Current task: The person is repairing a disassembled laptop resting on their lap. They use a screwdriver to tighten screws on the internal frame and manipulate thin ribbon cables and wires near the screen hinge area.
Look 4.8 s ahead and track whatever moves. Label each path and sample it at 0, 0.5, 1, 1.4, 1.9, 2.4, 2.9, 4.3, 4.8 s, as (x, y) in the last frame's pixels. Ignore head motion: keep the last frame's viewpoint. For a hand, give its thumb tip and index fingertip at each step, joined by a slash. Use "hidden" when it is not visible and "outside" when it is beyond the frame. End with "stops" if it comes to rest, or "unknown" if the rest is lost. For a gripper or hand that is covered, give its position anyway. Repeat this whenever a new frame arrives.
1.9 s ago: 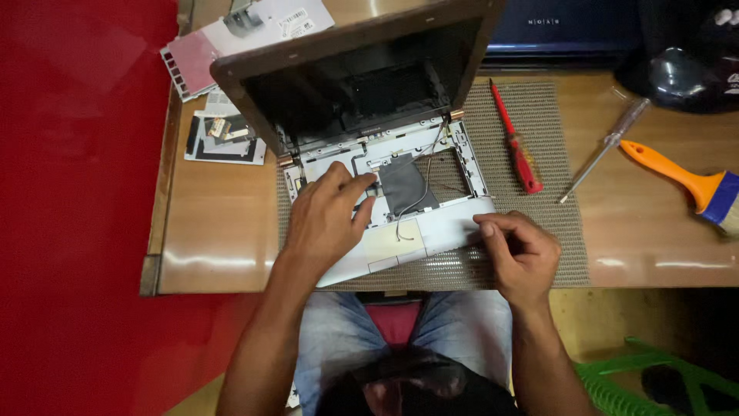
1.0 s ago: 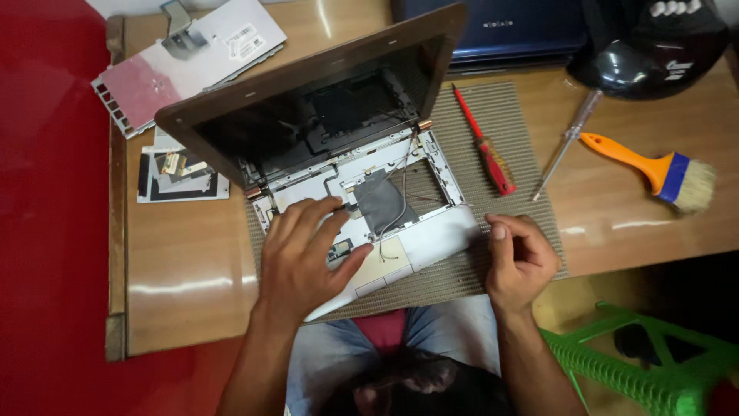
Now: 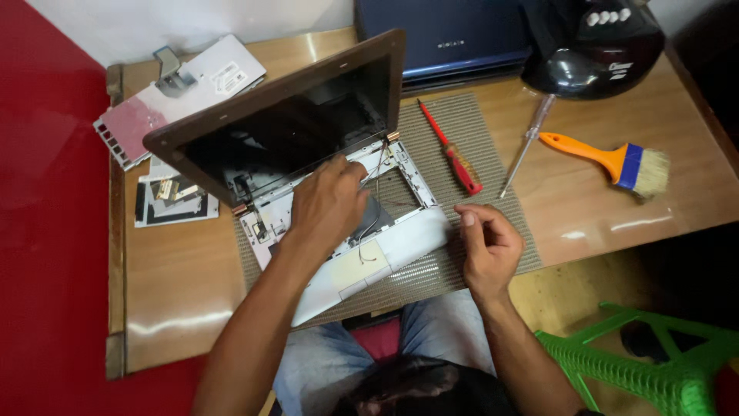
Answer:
thin black and white antenna wires: (376, 210) (377, 210) (379, 206) (375, 206) (377, 212) (347, 176) (326, 127) (380, 183) (410, 149)
left hand: (363, 197)/(359, 183) (368, 194)/(382, 182) (335, 167)/(348, 150) (324, 169)/(341, 170) (353, 197)/(392, 182) (341, 158)/(354, 158) (277, 139)/(328, 130) (318, 192)/(321, 204) (311, 227)/(302, 220)
right hand: (469, 212)/(460, 207) (455, 212)/(455, 198) (384, 182)/(381, 181) (365, 181)/(366, 186) (404, 161)/(399, 163) (403, 150)/(400, 153) (394, 157)/(395, 159) (381, 174)/(358, 165) (372, 188)/(373, 130)

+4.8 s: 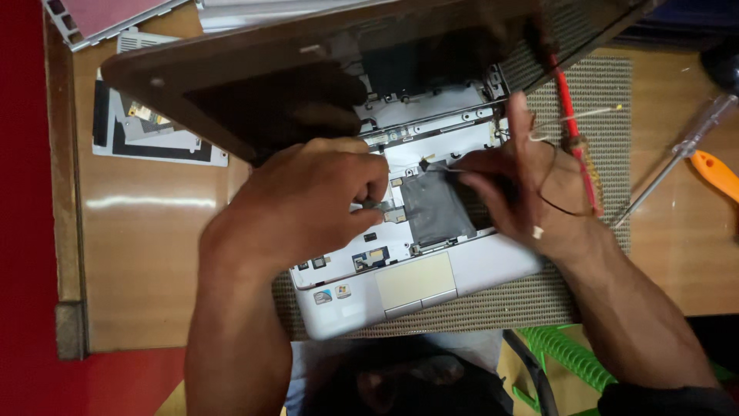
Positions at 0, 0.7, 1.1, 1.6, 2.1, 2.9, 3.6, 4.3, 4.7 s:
thin black and white antenna wires: (548, 139) (550, 162) (536, 177) (574, 162) (594, 175) (579, 171) (476, 192) (574, 149) (536, 181)
left hand: (373, 220)/(363, 209) (349, 194)/(369, 178) (344, 192)/(381, 184) (345, 193)/(390, 184) (356, 208)/(391, 190) (359, 209)/(366, 192) (361, 179)/(351, 201) (422, 175)/(418, 171) (400, 173)/(418, 158)
right hand: (463, 174)/(520, 102) (467, 167)/(475, 150) (482, 162)/(471, 158) (482, 154)/(483, 147) (498, 159)/(490, 146) (510, 147)/(493, 150) (479, 173)/(471, 172) (485, 175)/(547, 116) (632, 179)/(606, 174)

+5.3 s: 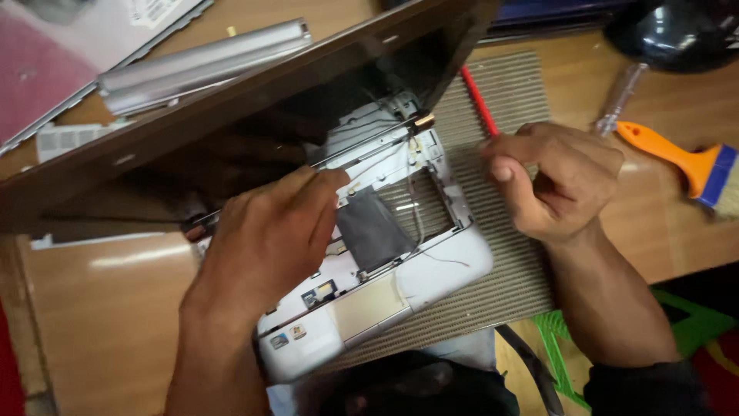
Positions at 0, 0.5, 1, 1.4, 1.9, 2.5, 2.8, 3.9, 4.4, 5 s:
left hand: (325, 200)/(338, 186) (293, 219)/(323, 208) (301, 216)/(320, 200) (303, 212)/(322, 198) (311, 220)/(327, 201) (319, 226)/(329, 210) (323, 219)/(341, 199) (453, 314)/(430, 239) (460, 349)/(436, 282) (443, 366)/(428, 298)
right hand: (502, 155)/(488, 155) (457, 153)/(449, 145) (484, 118)/(475, 113) (485, 117)/(473, 114) (490, 108)/(476, 103) (491, 110)/(479, 103) (454, 143)/(462, 137) (431, 174)/(444, 131) (443, 146)/(439, 131) (446, 156)/(445, 122)

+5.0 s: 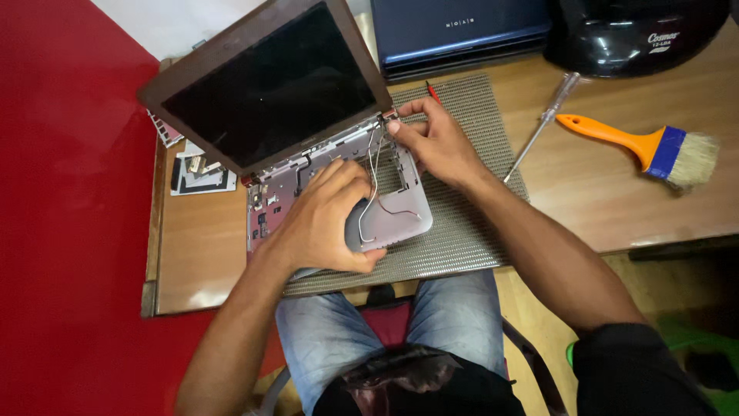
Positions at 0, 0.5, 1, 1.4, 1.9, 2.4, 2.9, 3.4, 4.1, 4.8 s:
open disassembled white laptop: (314, 144) (321, 159) stops
thin black and white antenna wires: (374, 188) (374, 188) (374, 188) (394, 208) (455, 208) (415, 162) (411, 161) (409, 157) (406, 156) (413, 159)
left hand: (381, 257)/(369, 202) (405, 265)/(387, 217) (387, 213)/(377, 201) (368, 189)/(368, 185) (357, 169)/(369, 170) (365, 169)/(351, 174) (355, 175)/(358, 169) (360, 177)/(372, 159) (352, 168)/(356, 171) (356, 177)/(376, 157)
right hand: (396, 127)/(404, 114) (405, 140)/(410, 133) (419, 122)/(424, 121) (374, 154)/(373, 149) (405, 168)/(401, 157) (414, 168)/(391, 160) (408, 164)/(391, 156) (409, 158)/(391, 157) (410, 150)/(394, 151) (414, 163)/(396, 159)

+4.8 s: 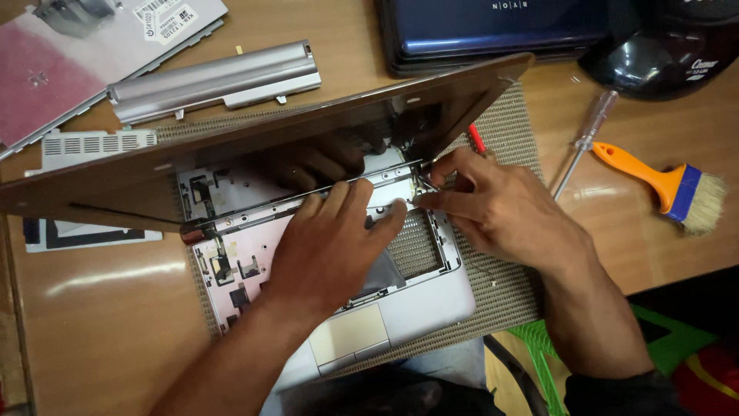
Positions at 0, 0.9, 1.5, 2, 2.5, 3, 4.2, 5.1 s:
thin black and white antenna wires: (423, 185) (426, 190) (427, 192) (424, 191) (427, 191) (429, 192) (420, 192) (461, 282)
left hand: (364, 224)/(395, 200) (381, 215)/(403, 205) (372, 216)/(390, 207) (362, 208)/(389, 208) (366, 210)/(401, 204) (384, 207)/(392, 210) (358, 214)/(365, 219) (357, 207)/(363, 221)
right hand: (443, 207)/(421, 202) (449, 195)/(431, 191) (447, 213)/(416, 200) (450, 219)/(417, 193) (451, 205)/(424, 190) (445, 212)/(424, 208) (418, 226)/(387, 216) (540, 191)/(558, 210)

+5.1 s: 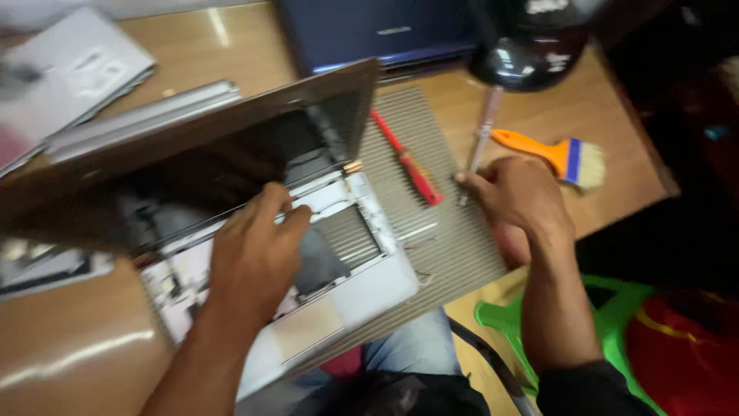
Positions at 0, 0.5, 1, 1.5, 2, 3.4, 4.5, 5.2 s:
clear-handled screwdriver: (479, 141) (534, 169) (423, 195) (418, 198) (415, 190) (395, 279) (410, 233) (413, 231)
left hand: (291, 209)/(301, 221) (263, 231)/(285, 234) (283, 215)/(295, 223) (283, 216)/(294, 226) (283, 212)/(296, 221) (292, 209)/(295, 228) (291, 209)/(296, 223) (274, 222)/(280, 219)
right hand: (455, 175)/(476, 190) (456, 188)/(458, 189) (333, 207)/(335, 208) (332, 208)/(330, 212) (326, 204)/(319, 206) (328, 234)/(325, 229) (320, 221)/(324, 223) (319, 219)/(318, 217)

